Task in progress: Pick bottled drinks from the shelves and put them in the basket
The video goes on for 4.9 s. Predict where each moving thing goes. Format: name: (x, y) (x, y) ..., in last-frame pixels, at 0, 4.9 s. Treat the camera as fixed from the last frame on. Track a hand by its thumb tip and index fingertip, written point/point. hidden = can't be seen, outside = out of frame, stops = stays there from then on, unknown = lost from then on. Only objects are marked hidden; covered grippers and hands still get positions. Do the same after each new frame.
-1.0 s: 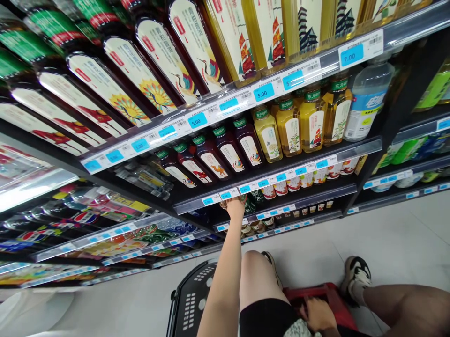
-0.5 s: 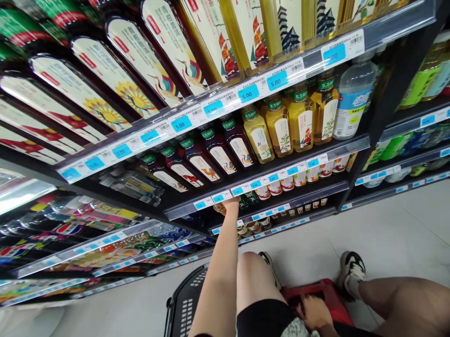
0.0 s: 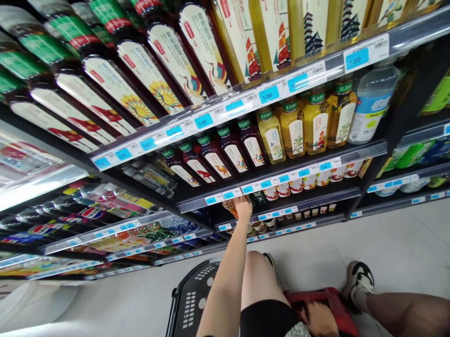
left hand: (246, 197)/(241, 191) (231, 303)/(218, 308)
right hand: (303, 310)/(302, 311) (324, 300)/(329, 299)

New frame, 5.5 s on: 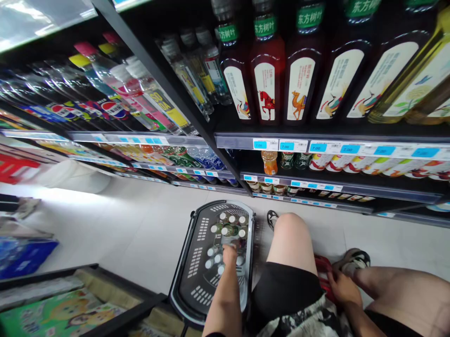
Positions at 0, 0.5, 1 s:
purple-label drink bottle with white cap: hidden (222, 223) (275, 237)
left hand: (234, 244)/(232, 246) (208, 232)/(201, 232) (248, 228)/(242, 223)

